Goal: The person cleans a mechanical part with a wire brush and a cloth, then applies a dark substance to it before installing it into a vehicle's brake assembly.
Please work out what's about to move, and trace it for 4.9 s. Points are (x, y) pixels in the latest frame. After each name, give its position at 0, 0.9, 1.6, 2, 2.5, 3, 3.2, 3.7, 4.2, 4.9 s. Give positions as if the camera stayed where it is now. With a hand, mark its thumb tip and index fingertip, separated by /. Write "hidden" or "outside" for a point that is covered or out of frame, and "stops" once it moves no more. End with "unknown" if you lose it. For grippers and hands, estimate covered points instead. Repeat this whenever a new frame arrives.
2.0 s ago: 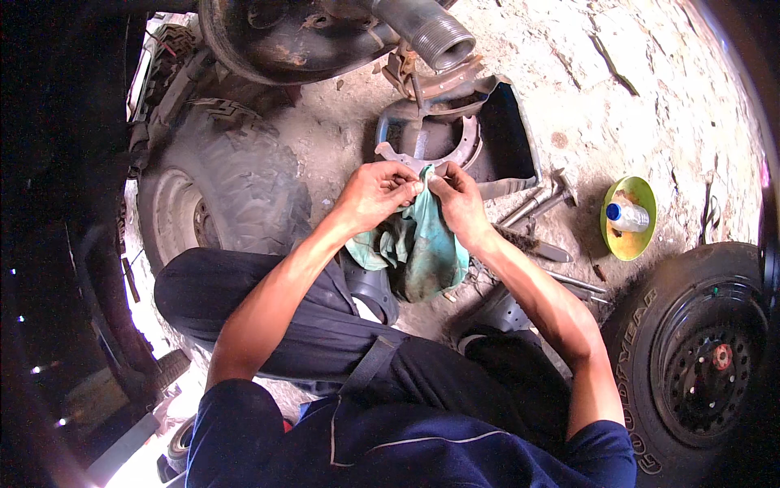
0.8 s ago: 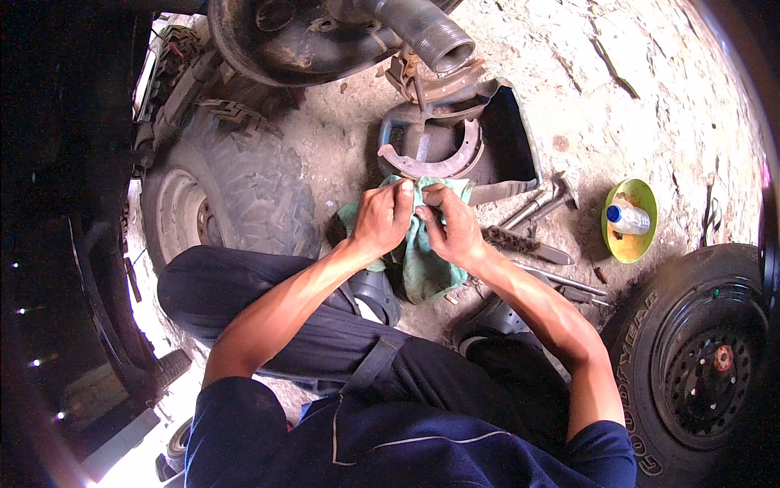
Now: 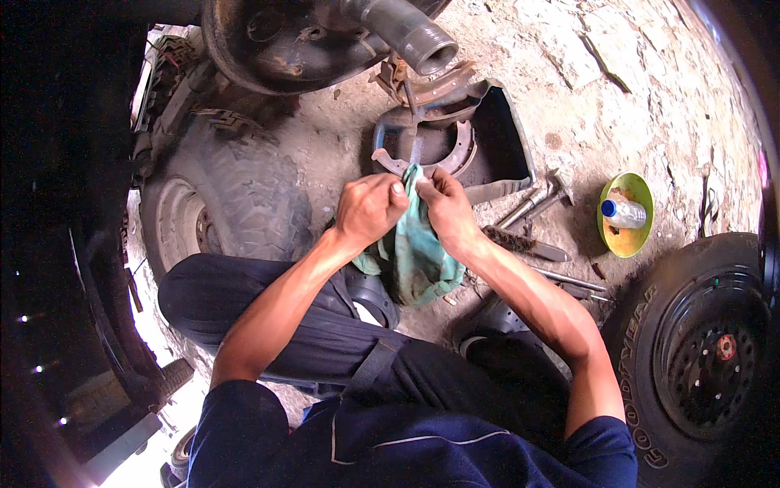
small dark metal cylindrical pin: hidden hidden (400, 178) (402, 181) (406, 185) (409, 190) (400, 183) (405, 183) hidden hidden
left hand: (400, 180)/(390, 191) (400, 172)/(396, 191) (384, 164)/(383, 187) (399, 169)/(397, 185) (400, 170)/(396, 186) (394, 176)/(388, 192) (380, 170)/(380, 190) (390, 169)/(387, 185) (399, 163)/(395, 202) (402, 168)/(399, 202)
right hand: (424, 177)/(419, 183) (413, 184)/(415, 175) (451, 176)/(449, 168) (420, 193)/(422, 179) (417, 194)/(419, 181) (442, 170)/(440, 166) (450, 176)/(450, 162) (442, 189)/(439, 178) (418, 199)/(419, 181) (418, 196)/(425, 187)

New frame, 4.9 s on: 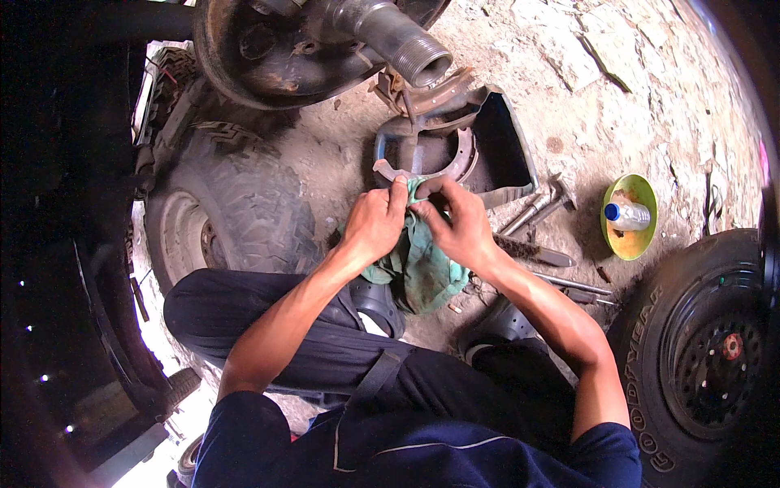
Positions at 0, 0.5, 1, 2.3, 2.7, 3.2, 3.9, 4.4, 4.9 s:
left hand: (401, 179)/(399, 213) (399, 189)/(395, 220) (421, 196)/(428, 179) (416, 195)/(414, 195) (407, 186)/(407, 195) (423, 191)/(413, 188) (419, 198)/(414, 224) (420, 208)/(415, 199) (415, 201)/(414, 189)
right hand: (418, 206)/(425, 197) (412, 211)/(421, 204) (429, 197)/(435, 192) (429, 182)/(435, 188) (419, 196)/(414, 178) (435, 175)/(436, 163) (425, 198)/(417, 178) (460, 163)/(456, 148) (439, 210)/(443, 181)

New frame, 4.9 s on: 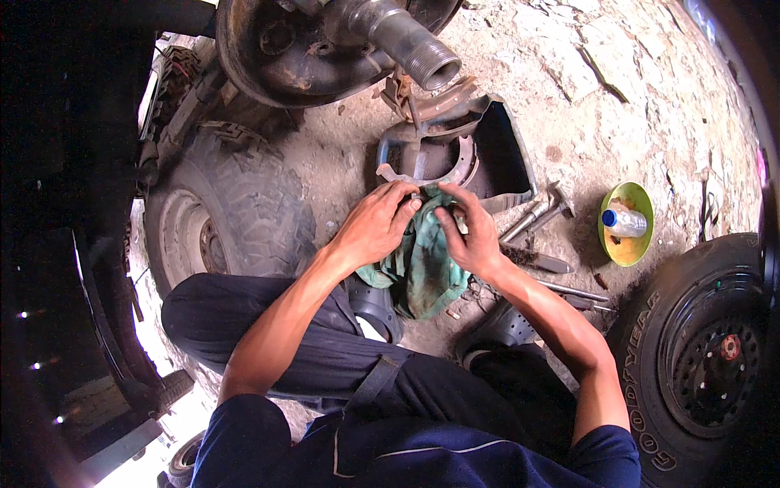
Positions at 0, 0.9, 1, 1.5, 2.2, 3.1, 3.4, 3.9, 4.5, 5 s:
green cloth rag: (425, 259) (432, 259) (431, 259) (428, 243) (425, 255) stops
small dark metal cylindrical pin: (417, 199) hidden hidden hidden hidden hidden hidden (406, 176) (370, 189) (387, 185)
left hand: (417, 204)/(415, 193) (415, 212)/(416, 203) (412, 208)/(414, 199) (419, 221)/(411, 212) (426, 234)/(417, 234) (423, 201)/(437, 204) (400, 176)/(415, 197) (393, 173)/(397, 177) (352, 160)/(362, 156) (373, 168)/(380, 160)
right hand: (440, 214)/(444, 185) (435, 203)/(440, 195) (436, 208)/(442, 202) (430, 275)/(425, 256) (555, 219)/(555, 221) (523, 208)/(526, 196) (475, 188)/(475, 150) (436, 172)/(447, 130) (376, 216)/(381, 194) (382, 200)/(389, 181)

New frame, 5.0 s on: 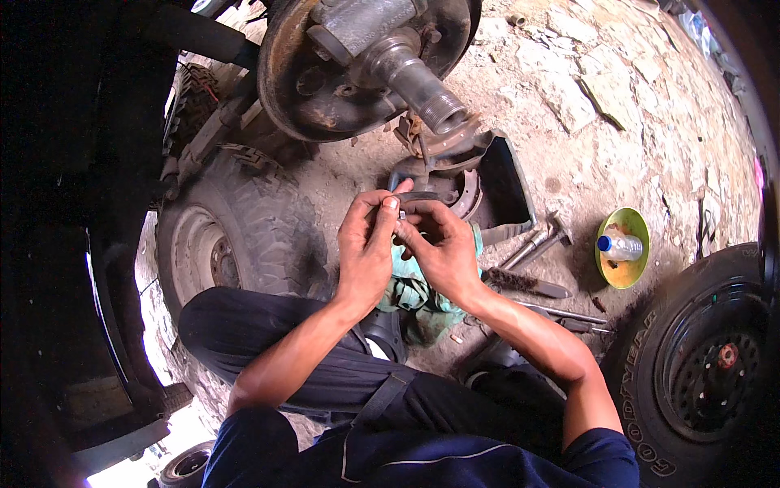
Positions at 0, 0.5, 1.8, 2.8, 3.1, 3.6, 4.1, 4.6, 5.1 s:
small dark metal cylindrical pin: (400, 216) (443, 200) (437, 202) (426, 210) (424, 211) (431, 211) (425, 221) (405, 182) (357, 103)
left hand: (388, 200)/(394, 193) (391, 195)/(401, 188) (423, 222)/(419, 202) (412, 225)/(406, 196) (406, 223)/(403, 203) (416, 228)/(418, 218) (412, 234)/(418, 230) (358, 184)/(344, 167) (321, 122)/(239, 81)
right hand: (395, 229)/(401, 212) (444, 213)/(456, 190) (456, 194)/(457, 175) (430, 224)/(445, 202) (423, 228)/(443, 214) (446, 205)/(427, 214) (447, 227)/(421, 207) (423, 192)/(415, 175) (361, 124)/(375, 108)

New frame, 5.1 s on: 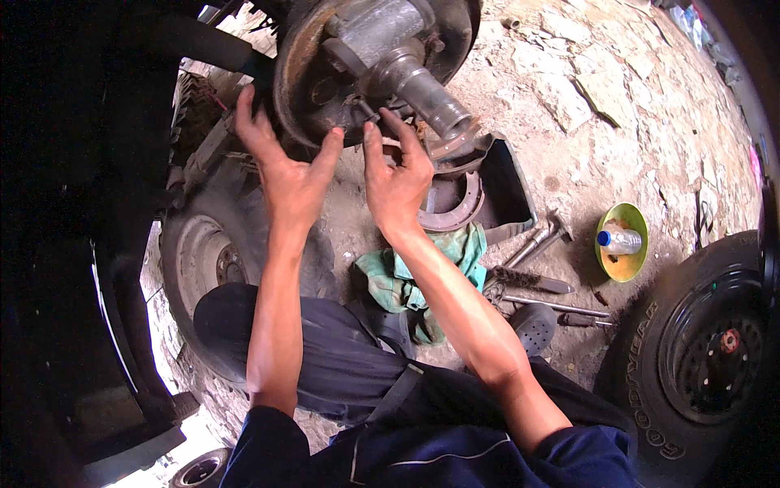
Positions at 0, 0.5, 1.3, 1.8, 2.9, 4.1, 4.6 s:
left hand: (334, 130)/(253, 90) (341, 126)/(279, 91) (334, 109)/(269, 76) (327, 110)/(270, 82) (337, 106)/(308, 94) (336, 99)/(294, 86) (326, 104)/(289, 80)
right hand: (371, 131)/(384, 116) (364, 115)/(378, 100) (362, 112)/(370, 127) (356, 111)/(376, 114) (354, 117)/(377, 119) (359, 103)/(360, 128) (351, 112)/(364, 124)

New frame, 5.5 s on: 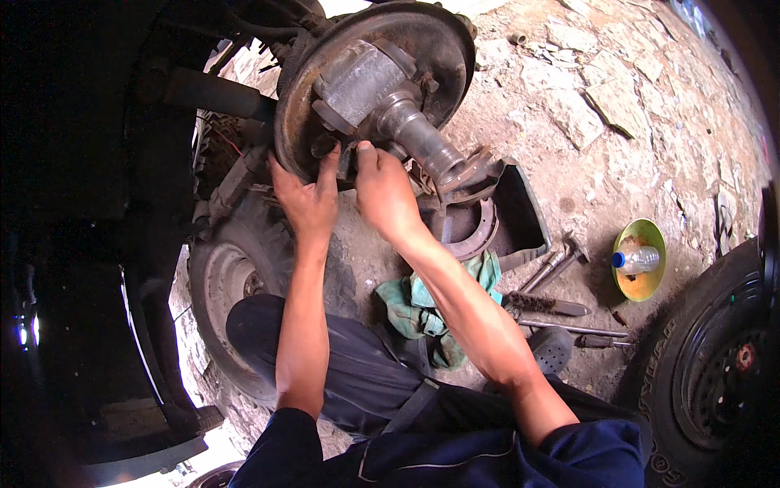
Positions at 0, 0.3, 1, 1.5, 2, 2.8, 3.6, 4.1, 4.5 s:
left hand: (329, 148)/(297, 134) (331, 146)/(297, 132) (338, 156)/(270, 152) (335, 155)/(279, 144) (334, 157)/(297, 138) unknown
right hand: (361, 143)/(355, 169) (388, 172)/(382, 188) (361, 138)/(365, 168) (359, 142)/(364, 168) (353, 149)/(364, 163) (361, 148)/(372, 160) (357, 159)/(370, 159) (361, 147)/(376, 159) (358, 163)/(374, 145)

